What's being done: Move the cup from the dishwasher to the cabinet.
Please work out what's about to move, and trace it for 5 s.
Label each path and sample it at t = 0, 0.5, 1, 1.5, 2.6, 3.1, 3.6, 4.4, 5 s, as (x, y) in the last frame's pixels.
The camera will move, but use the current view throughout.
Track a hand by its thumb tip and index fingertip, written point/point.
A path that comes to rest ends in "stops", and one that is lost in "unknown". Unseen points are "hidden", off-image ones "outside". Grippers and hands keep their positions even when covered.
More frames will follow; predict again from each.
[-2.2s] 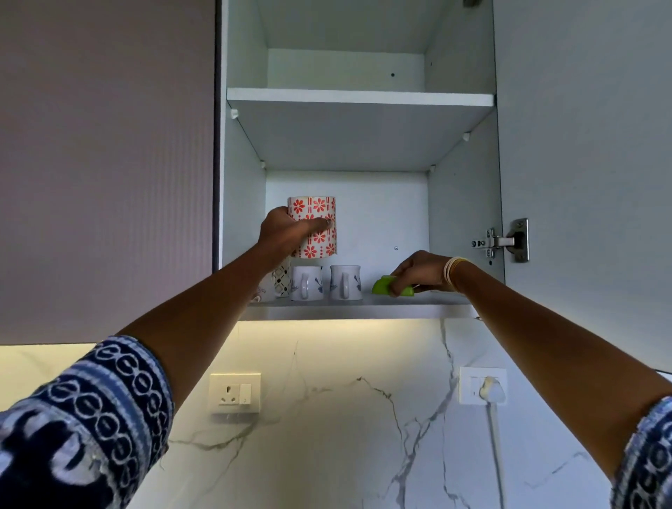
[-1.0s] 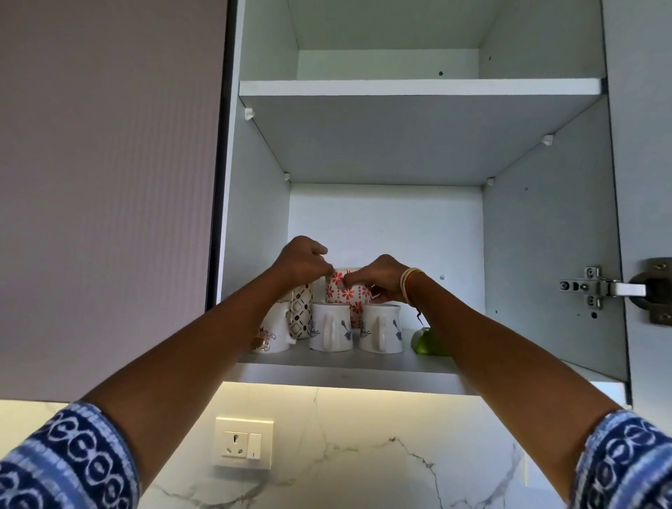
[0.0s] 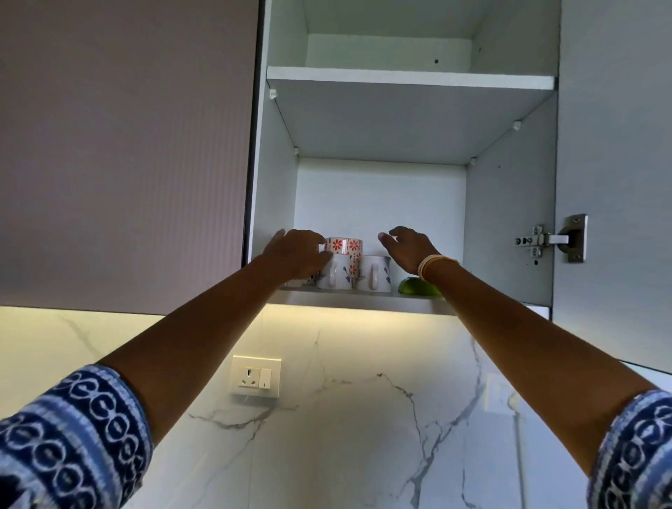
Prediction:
left hand: (329, 250)/(321, 244) (359, 310)/(351, 270) outside unknown
right hand: (380, 233)/(390, 237) (404, 291)/(420, 264) outside unknown

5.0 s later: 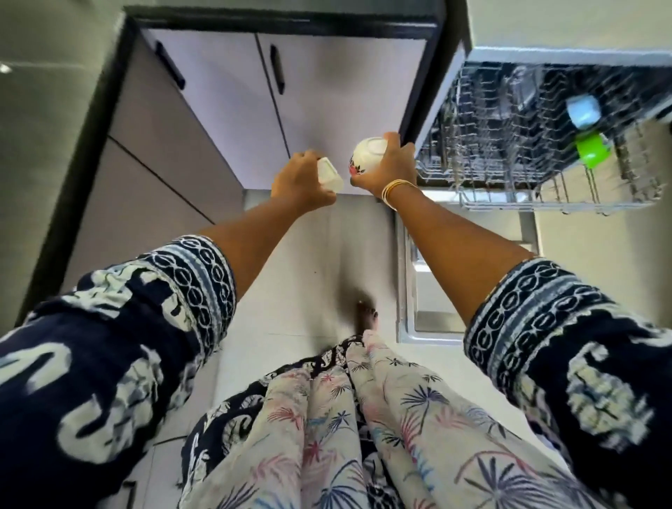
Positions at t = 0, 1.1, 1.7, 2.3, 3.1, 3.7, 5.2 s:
round white floral bowl: (369, 156) outside hidden hidden hidden hidden hidden

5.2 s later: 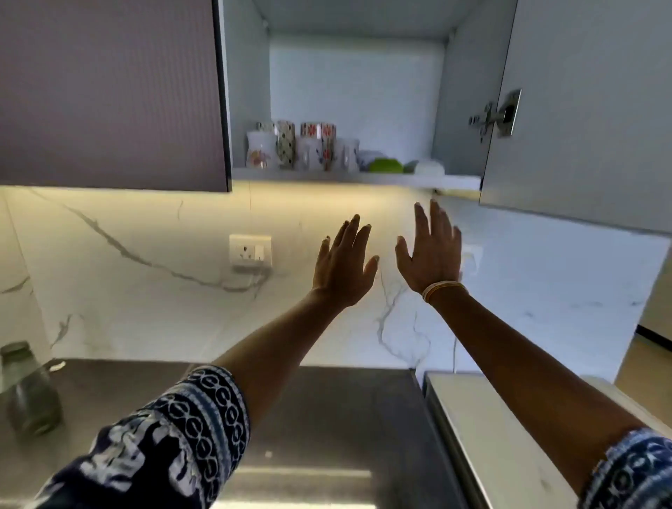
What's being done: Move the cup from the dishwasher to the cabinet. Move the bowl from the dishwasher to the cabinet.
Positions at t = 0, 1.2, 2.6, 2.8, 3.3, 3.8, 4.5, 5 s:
light blue bowl: hidden outside outside outside outside outside outside (264, 224)
round green bowl: hidden outside outside outside outside outside outside (388, 231)
left hand: (373, 256)/(364, 226) outside outside outside outside outside outside (295, 248)/(265, 214)
right hand: (401, 239)/(421, 209) outside outside outside outside outside outside (352, 265)/(409, 204)

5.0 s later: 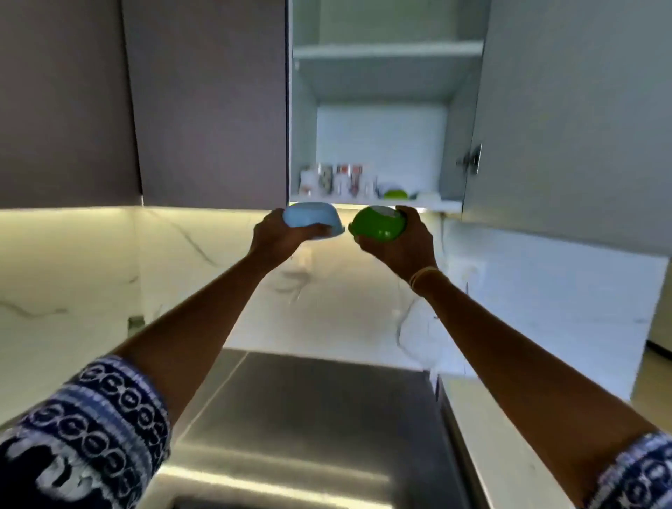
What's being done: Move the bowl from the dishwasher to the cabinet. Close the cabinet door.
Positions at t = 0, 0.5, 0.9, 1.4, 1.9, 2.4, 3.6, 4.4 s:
light blue bowl: (313, 218) (318, 102) (313, 41) (336, 23) (338, 34) (341, 37) (338, 32) (338, 32)
round green bowl: (377, 222) (376, 112) (373, 43) (379, 29) (376, 40) (375, 43) (387, 36) (387, 36)
brown cabinet door with grey inner side: (578, 121) (578, 121) (578, 121) (578, 121) (578, 121) (578, 121) (578, 121) outside
left hand: (328, 229)/(313, 214) (331, 99)/(309, 96) (328, 46)/(308, 34) (346, 17)/(323, 15) (346, 34)/(342, 43) (354, 45)/(344, 57) (408, 75)/(400, 24) outside
right hand: (356, 238)/(391, 209) (359, 124)/(389, 89) (355, 61)/(384, 21) (362, 32)/(392, 27) (371, 37)/(387, 38) (377, 29)/(396, 46) (437, 87)/(457, 41) outside

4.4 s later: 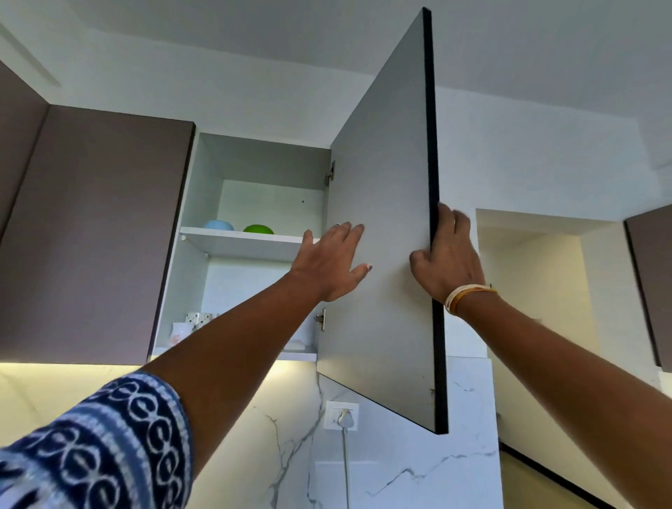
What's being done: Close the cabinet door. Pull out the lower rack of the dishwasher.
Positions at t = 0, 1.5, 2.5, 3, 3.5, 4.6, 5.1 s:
brown cabinet door with grey inner side: (386, 231) (241, 256) (242, 264) (241, 285) hidden hidden hidden
left hand: (368, 259)/(359, 220) (154, 264)/(156, 241) (173, 314)/(167, 290) (201, 391)/(199, 363) outside outside unknown
right hand: (417, 252)/(438, 210) (159, 335)/(175, 304) (174, 350)/(187, 325) (209, 415)/(224, 383) outside outside unknown

